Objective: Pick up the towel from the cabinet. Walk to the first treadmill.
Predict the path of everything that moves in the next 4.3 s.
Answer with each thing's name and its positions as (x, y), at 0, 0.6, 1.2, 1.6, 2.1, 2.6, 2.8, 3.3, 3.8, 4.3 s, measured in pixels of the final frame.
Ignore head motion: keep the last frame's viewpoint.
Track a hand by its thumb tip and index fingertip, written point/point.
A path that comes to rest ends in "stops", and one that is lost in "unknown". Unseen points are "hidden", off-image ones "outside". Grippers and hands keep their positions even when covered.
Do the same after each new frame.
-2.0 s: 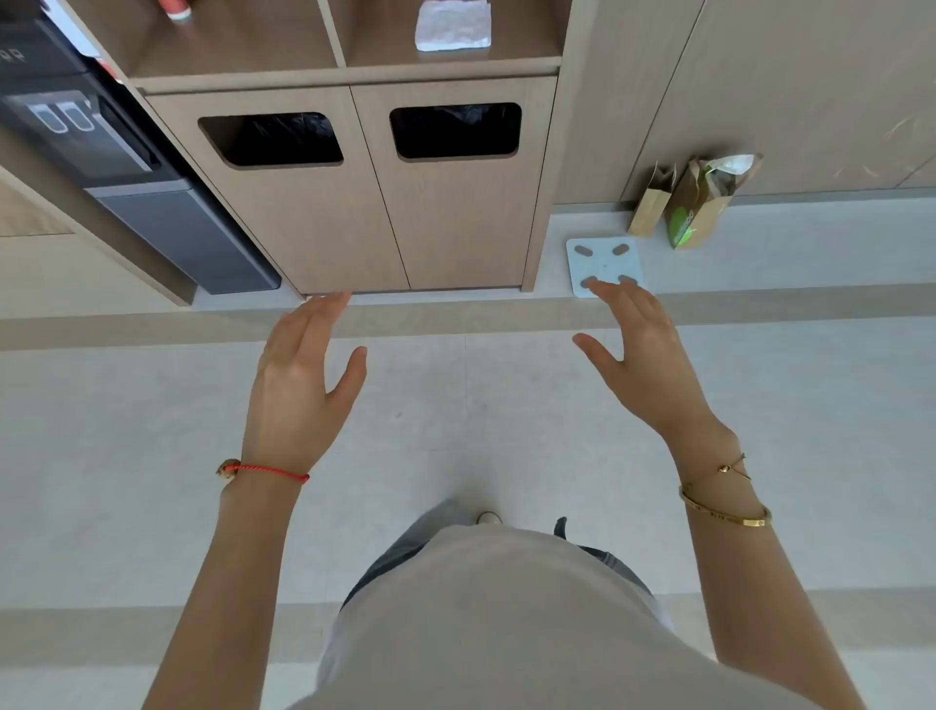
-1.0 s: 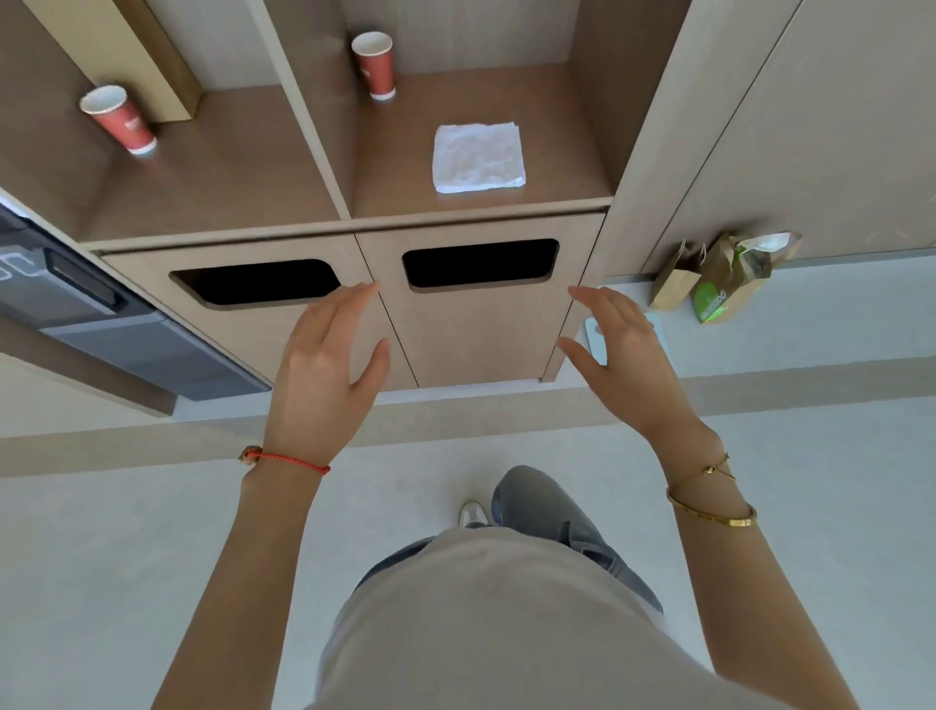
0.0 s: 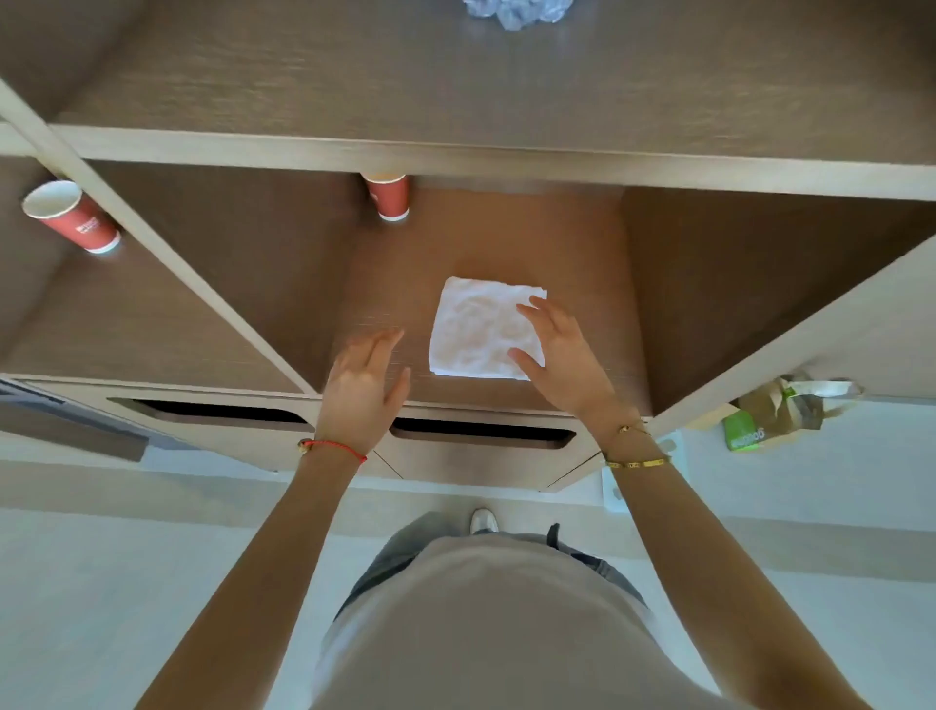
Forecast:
white towel: (486, 328) (480, 326) (506, 363) (560, 439) (578, 673) outside outside hidden hidden hidden
left hand: (400, 370)/(395, 334) (405, 373)/(402, 347) (418, 385)/(420, 364) (437, 412)/(447, 389) (453, 547)/(476, 525) outside outside outside unknown
right hand: (514, 348)/(524, 306) (476, 350)/(497, 315) (525, 373)/(533, 357) (577, 460)/(593, 449) outside outside outside unknown

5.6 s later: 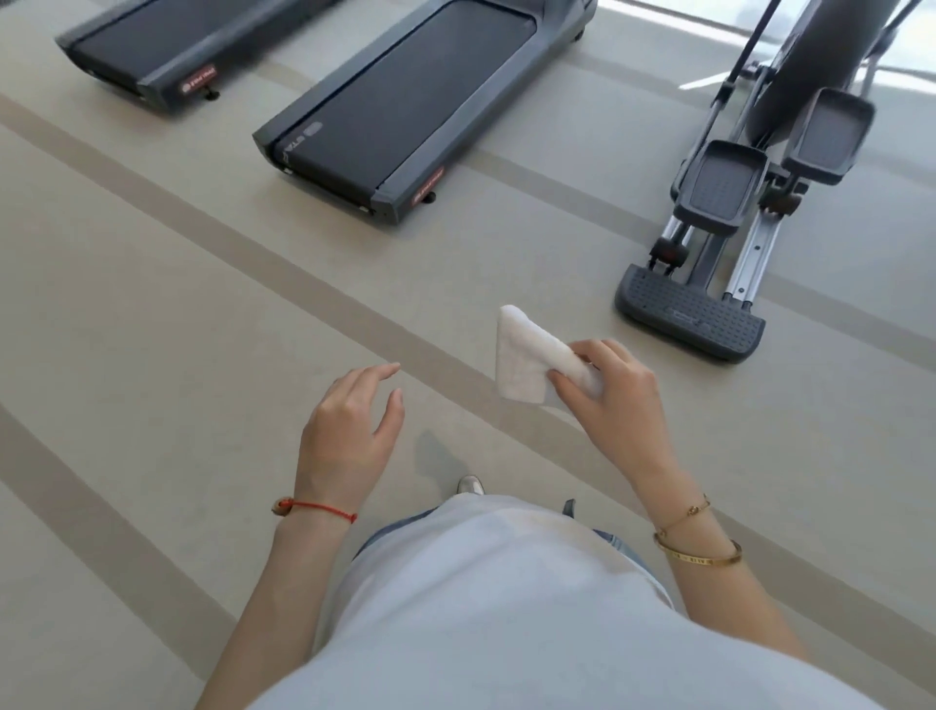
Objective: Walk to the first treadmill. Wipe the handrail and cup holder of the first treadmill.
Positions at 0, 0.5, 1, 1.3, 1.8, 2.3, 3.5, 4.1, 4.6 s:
white towel: (535, 359) (530, 200) (551, 49) (550, 15) outside outside outside outside outside
left hand: (391, 394)/(392, 370) (419, 219)/(420, 206) (468, 64)/(467, 60) (479, 22)/(480, 18) outside outside outside outside outside
right hand: (558, 375)/(565, 361) (544, 210)/(551, 201) (565, 53)/(571, 47) (563, 19)/(568, 14) outside outside outside outside outside

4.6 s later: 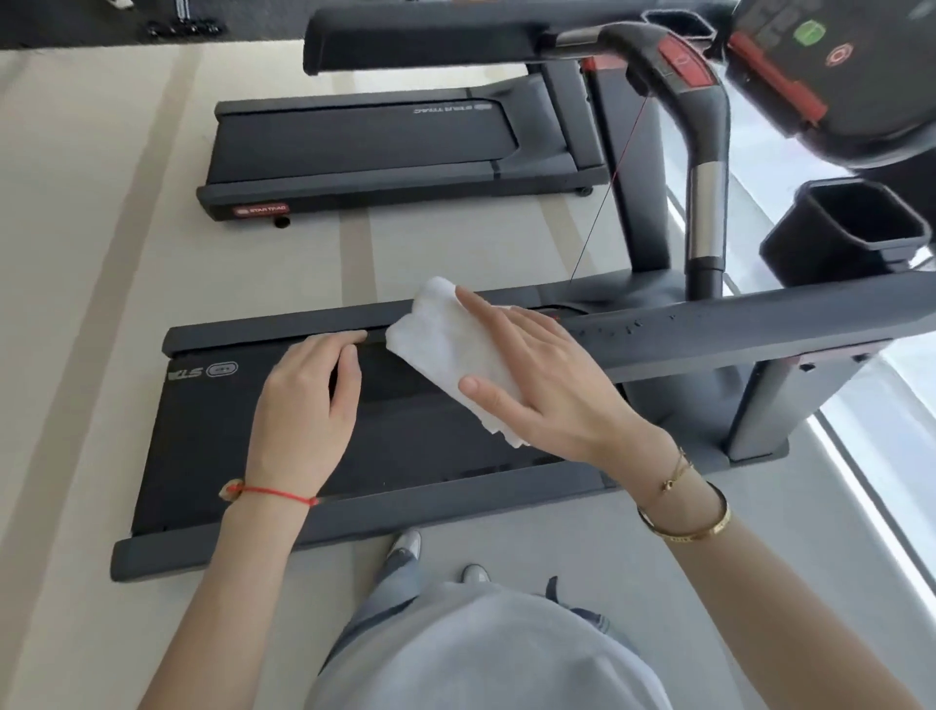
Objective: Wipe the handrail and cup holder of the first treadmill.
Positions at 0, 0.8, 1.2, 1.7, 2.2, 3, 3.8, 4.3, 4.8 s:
white towel: (461, 354) (520, 356) (483, 357) (501, 354) (497, 351) (467, 360) (427, 369) (445, 366) (452, 363)
left hand: (343, 352)/(361, 339) (332, 356)/(340, 336) (326, 356)/(336, 338) (322, 360)/(334, 339) (317, 362)/(333, 338) (316, 362)/(331, 338) (319, 362)/(334, 337) (318, 363)/(332, 339) (315, 366)/(324, 336)
right hand: (461, 371)/(468, 292) (463, 336)/(467, 304) (421, 320)/(441, 329) (447, 314)/(463, 329) (441, 311)/(461, 330) (412, 329)/(429, 327) (372, 334)/(392, 334) (390, 333)/(409, 331) (399, 336)/(412, 328)

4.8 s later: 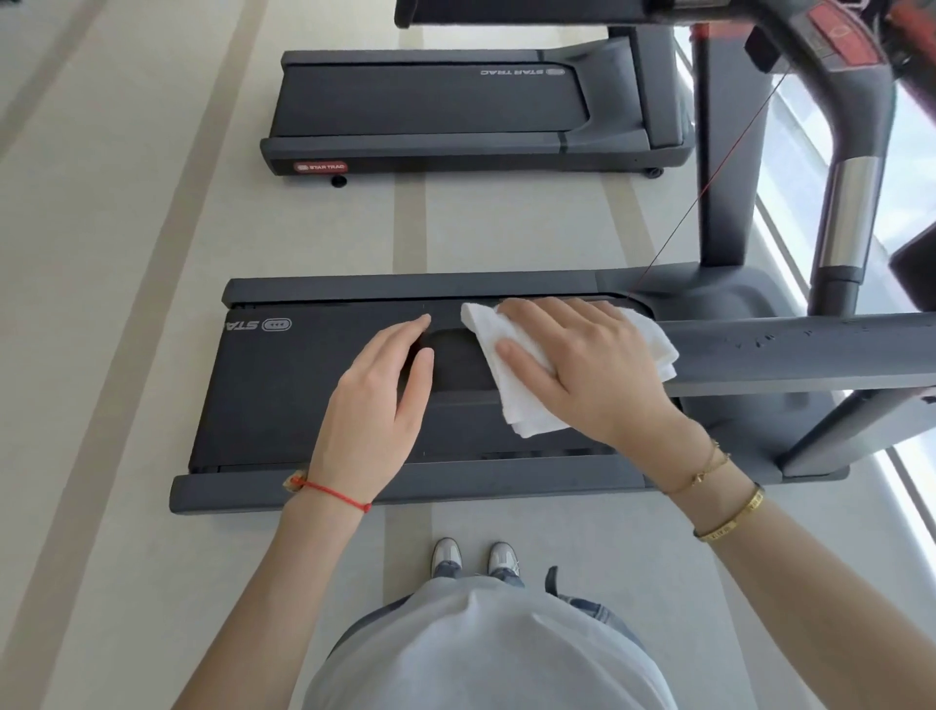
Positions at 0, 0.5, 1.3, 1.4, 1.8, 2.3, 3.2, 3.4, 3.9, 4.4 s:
white towel: (560, 363) (570, 357) (549, 364) (562, 365) (751, 357) (789, 353) (798, 354) (795, 348) (801, 348) (828, 350)
left hand: (421, 351)/(427, 319) (407, 367)/(409, 334) (446, 354)/(452, 321) (468, 351)/(473, 327) (585, 338)/(585, 322) (626, 319)/(624, 327) (649, 312)/(647, 328) stops
right hand: (512, 330)/(517, 320) (517, 323)/(525, 320) (506, 333)/(505, 315) (518, 341)/(517, 314) (717, 308)/(703, 316) (748, 305)/(748, 323) (764, 316)/(746, 321) (752, 295)/(768, 330) (762, 292)/(768, 324) (796, 294)/(795, 326)

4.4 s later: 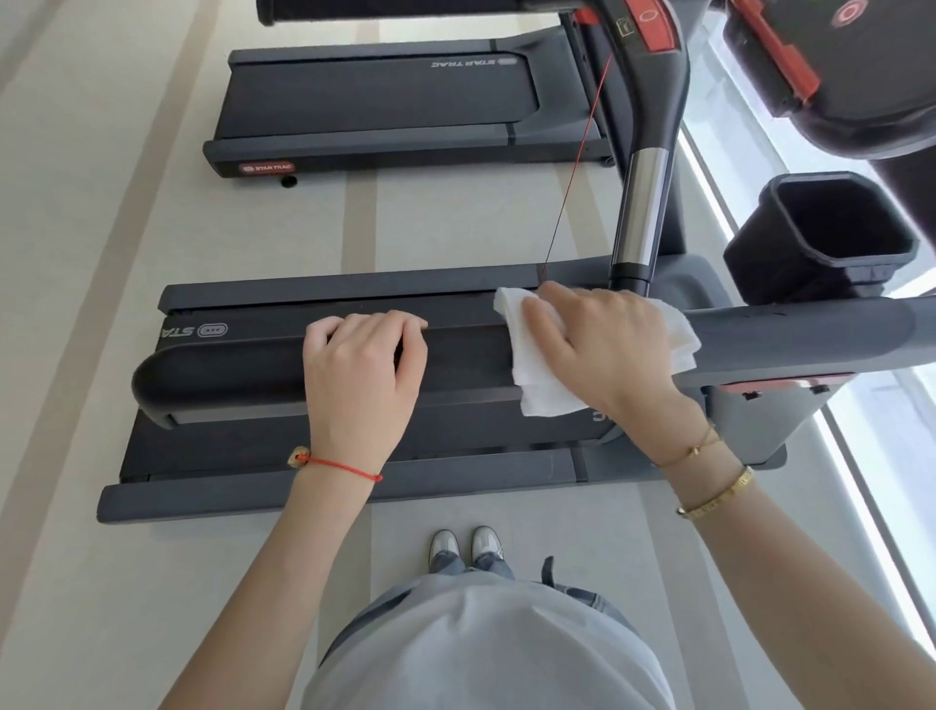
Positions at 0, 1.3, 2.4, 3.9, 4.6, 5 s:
white towel: (588, 348) (530, 358) (759, 344) (702, 342) (707, 348) (697, 346)
left hand: (397, 316)/(415, 330) (398, 314)/(410, 336) (628, 308)/(625, 319) (595, 304)/(583, 327) stops
right hand: (546, 291)/(566, 324) (481, 329)/(485, 315) (729, 301)/(713, 299) (669, 294)/(676, 320) (669, 327)/(648, 302) (661, 303)/(659, 315)

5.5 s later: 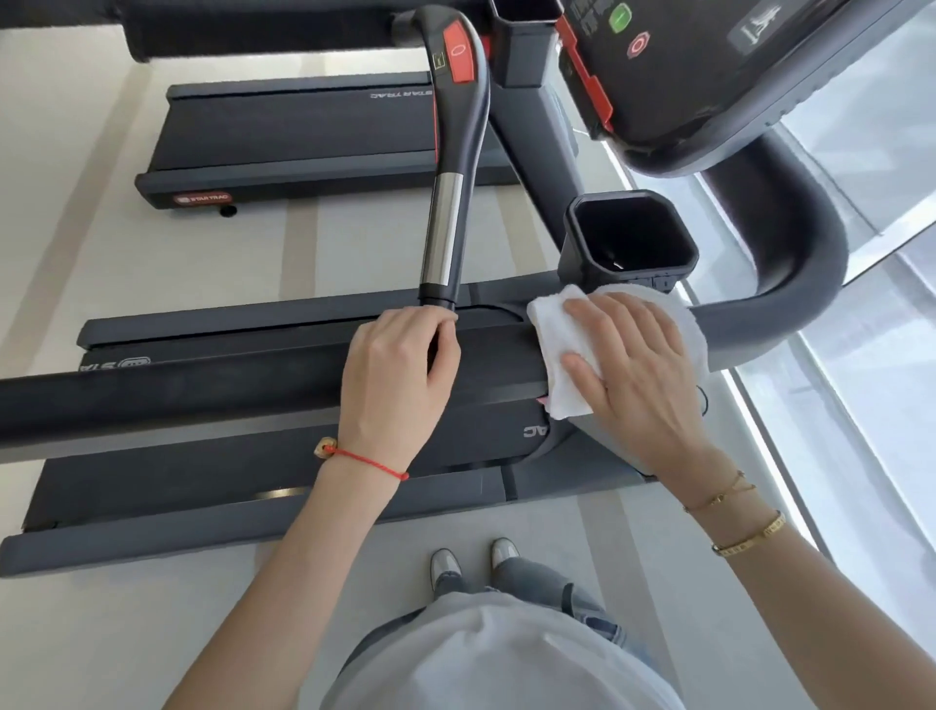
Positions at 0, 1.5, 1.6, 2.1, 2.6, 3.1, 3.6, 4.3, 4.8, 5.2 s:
white towel: (611, 348) (725, 211) (725, 213) (626, 235) (603, 239) (620, 238) (649, 248) (697, 247) (673, 280) (660, 286)
left hand: (440, 324)/(449, 323) (583, 233)/(552, 213) (584, 233)/(552, 212) (581, 241)/(564, 219) (583, 238)/(564, 231) (581, 240)/(568, 218) (579, 239)/(573, 222) (581, 237)/(571, 219) (568, 232)/(564, 224) (568, 230)/(571, 235)
right hand: (569, 343)/(578, 302) (724, 189)/(725, 161) (708, 192)/(709, 165) (609, 214)/(583, 181) (578, 207)/(544, 189) (609, 211)/(580, 183) (634, 225)/(623, 187) (702, 238)/(672, 192) (661, 290)/(640, 278) (597, 278)/(600, 286)

